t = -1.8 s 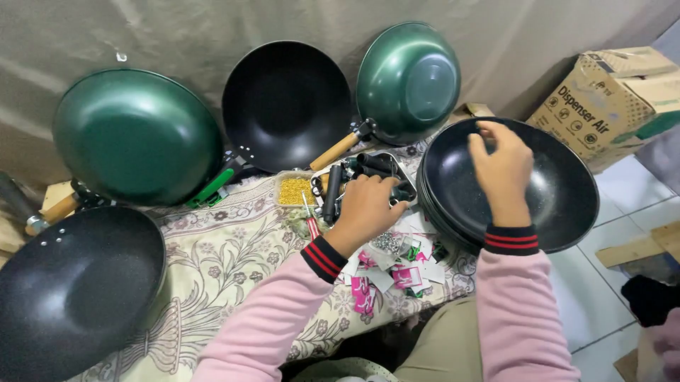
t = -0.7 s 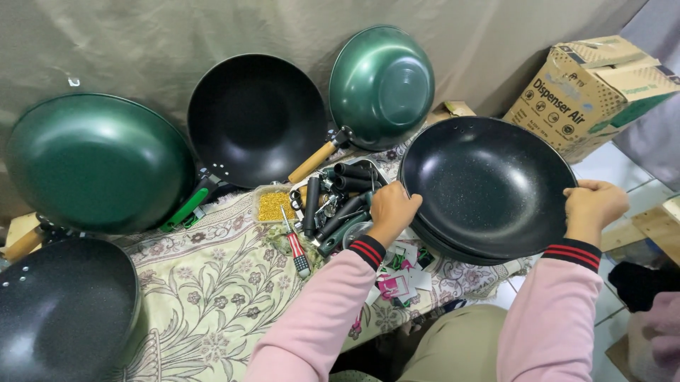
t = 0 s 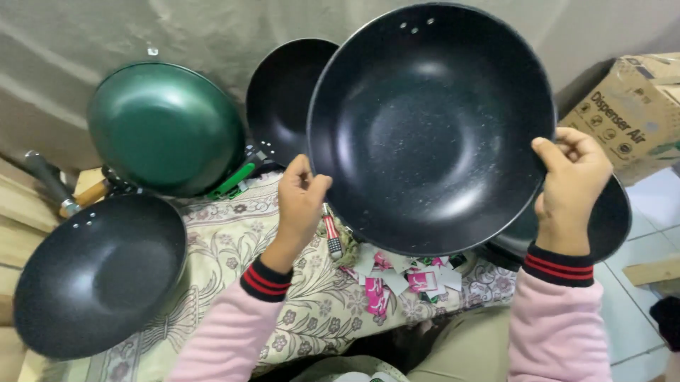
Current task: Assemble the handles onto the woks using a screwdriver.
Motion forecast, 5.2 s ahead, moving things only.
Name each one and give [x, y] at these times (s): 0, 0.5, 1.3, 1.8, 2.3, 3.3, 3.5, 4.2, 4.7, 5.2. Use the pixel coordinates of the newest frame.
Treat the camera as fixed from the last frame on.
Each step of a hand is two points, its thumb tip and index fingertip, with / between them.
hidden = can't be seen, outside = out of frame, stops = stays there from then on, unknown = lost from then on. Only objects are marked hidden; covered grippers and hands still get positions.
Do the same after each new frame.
green wok with dark speckled interior, no handle: [430, 129] [292, 241] [282, 290] [284, 290] [280, 289] [263, 285] [263, 285] [263, 285] [263, 285] [280, 288]
metal handle bracket: hidden hidden hidden hidden hidden [362, 198] [363, 196] [336, 210] [345, 217] [345, 209]
left hand: [325, 178]/[304, 187] [206, 229]/[200, 232] [216, 243]/[217, 233] [224, 245]/[223, 229] [222, 243]/[224, 220] [354, 209]/[349, 199] [354, 208]/[353, 198] [328, 206]/[329, 192] [334, 239]/[315, 226] [364, 299]/[349, 261]
right hand: [535, 140]/[550, 131] [370, 214]/[378, 216] [354, 282]/[370, 293] [349, 239]/[351, 239] [348, 246]/[351, 247] [377, 200]/[373, 187] [374, 202]/[371, 187] [341, 212]/[340, 194] [345, 214]/[345, 215] [342, 210]/[340, 211]

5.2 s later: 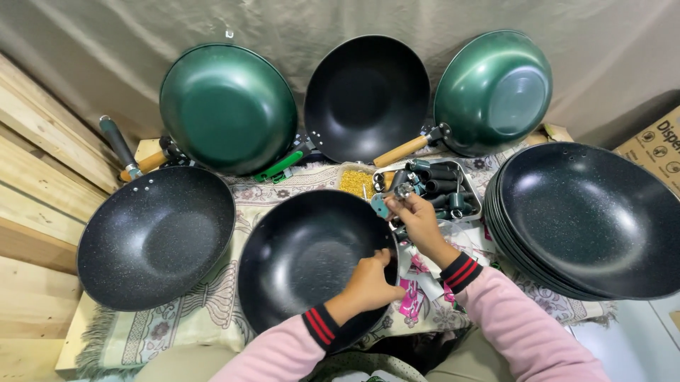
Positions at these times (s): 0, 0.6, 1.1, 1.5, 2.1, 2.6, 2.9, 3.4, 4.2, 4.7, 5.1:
green wok with dark speckled interior, no handle: [317, 267] [331, 263] [321, 240] [316, 234] [314, 230] stops
metal handle bracket: [391, 198] [379, 179] [406, 183] [373, 236] [361, 239] [359, 238] [357, 240] [354, 243] [340, 237] stops
left hand: [401, 290]/[387, 251] [366, 276]/[354, 291] [343, 252]/[326, 259] [335, 257]/[327, 257] [331, 249]/[332, 249] [332, 251]/[335, 256] [332, 249]/[333, 257] [343, 265]/[331, 257] [330, 251]/[319, 256] [330, 254]/[319, 260] [331, 254]/[319, 262]
right hand: [389, 199]/[386, 200] [381, 179]/[376, 181] [400, 189]/[390, 191] [366, 227]/[363, 237] [364, 225]/[352, 224] [364, 225]/[357, 228] [361, 229]/[354, 230] [359, 229]/[352, 232] [347, 245]/[338, 210] [345, 244]/[338, 214] [345, 247]/[339, 216]

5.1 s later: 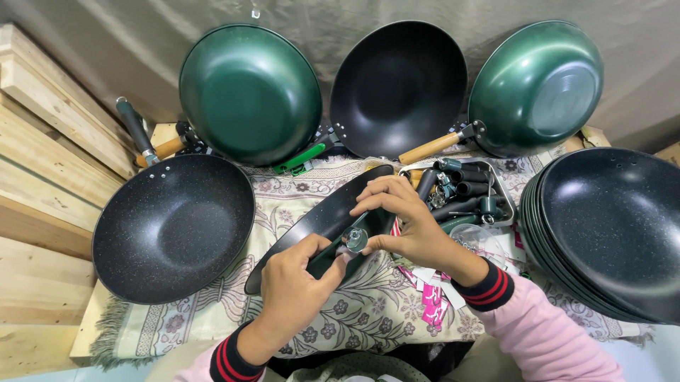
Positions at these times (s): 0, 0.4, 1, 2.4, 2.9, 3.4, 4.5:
green wok with dark speckled interior, no handle: [321, 227] [321, 228] [319, 227] [318, 227] [318, 227] [318, 227] [333, 212]
metal handle bracket: [354, 241] [354, 242] [354, 242] [360, 245] [358, 245] [356, 248] [331, 224]
left hand: [343, 255]/[330, 263] [343, 256]/[330, 263] [340, 257]/[330, 258] [340, 253]/[338, 244] [338, 251]/[336, 246] [342, 258]/[338, 251] [326, 235]/[315, 236]
right hand: [359, 250]/[355, 216] [359, 251]/[355, 217] [360, 251]/[353, 218] [361, 243]/[361, 225] [363, 244]/[359, 226] [356, 252]/[356, 229] [459, 244]/[457, 239]

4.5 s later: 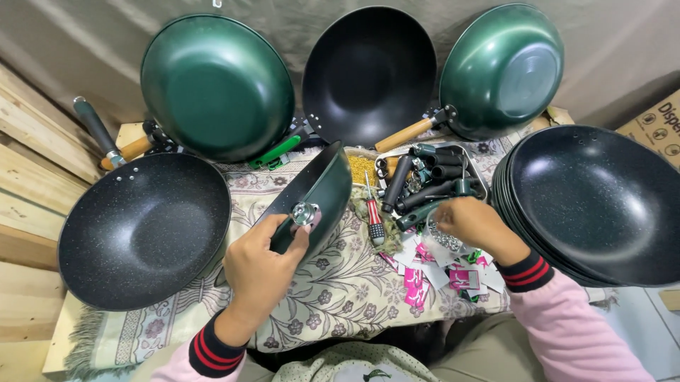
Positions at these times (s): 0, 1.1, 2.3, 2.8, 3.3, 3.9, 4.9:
green wok with dark speckled interior, no handle: [308, 204] [306, 204] [299, 212] [291, 229] stops
metal handle bracket: [306, 215] [305, 214] [315, 218] [333, 228] [336, 234] [328, 229] [330, 230]
left hand: [302, 227]/[291, 229] [303, 221]/[290, 227] [312, 224]/[301, 231] [328, 237]/[317, 242] [326, 243]/[318, 243] stops
right hand: [436, 227]/[434, 223] [445, 234]/[441, 235] [447, 219]/[446, 215] [325, 199]/[319, 192] [331, 227]/[329, 236] [327, 221]/[322, 231] [327, 220]/[332, 231]

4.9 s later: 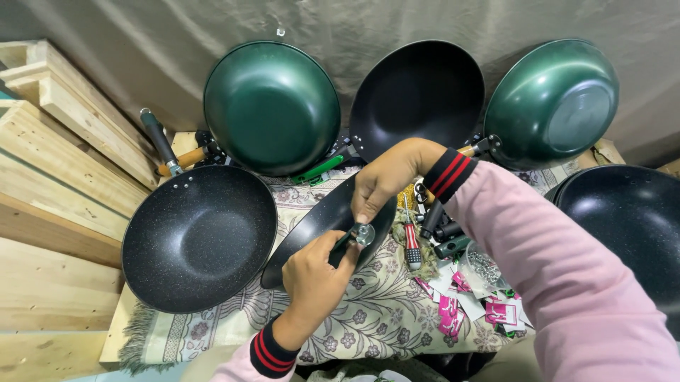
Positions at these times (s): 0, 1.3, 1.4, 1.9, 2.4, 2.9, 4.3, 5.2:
green wok with dark speckled interior, no handle: [323, 227] [341, 208] [342, 207] [344, 203] [341, 204] [337, 206] stops
metal handle bracket: [362, 235] [349, 227] [350, 229] [345, 230] [346, 230] [351, 226] [366, 232] [363, 234]
left hand: [356, 244]/[345, 243] [350, 239]/[330, 259] [352, 237]/[334, 258] [349, 239]/[328, 262] [351, 238]/[337, 256] [353, 236]/[349, 242] [367, 238]/[358, 251] [365, 239]/[359, 250]
right hand: [363, 224]/[365, 235] [439, 203]/[442, 198] [460, 221]/[460, 220] [485, 260]/[461, 248] [477, 260]/[470, 263] [480, 263]/[482, 264] [376, 238]/[384, 233] [375, 241]/[378, 230]

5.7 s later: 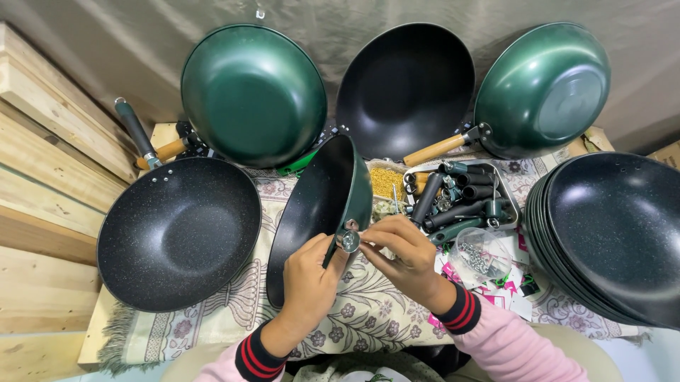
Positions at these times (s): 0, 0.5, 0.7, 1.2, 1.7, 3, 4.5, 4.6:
left hand: [349, 245]/[340, 262] [347, 245]/[338, 264] [347, 245]/[338, 264] [346, 245]/[340, 261] [347, 245]/[339, 262] [351, 245]/[354, 255] [345, 247]/[347, 236] [346, 248]/[346, 238]

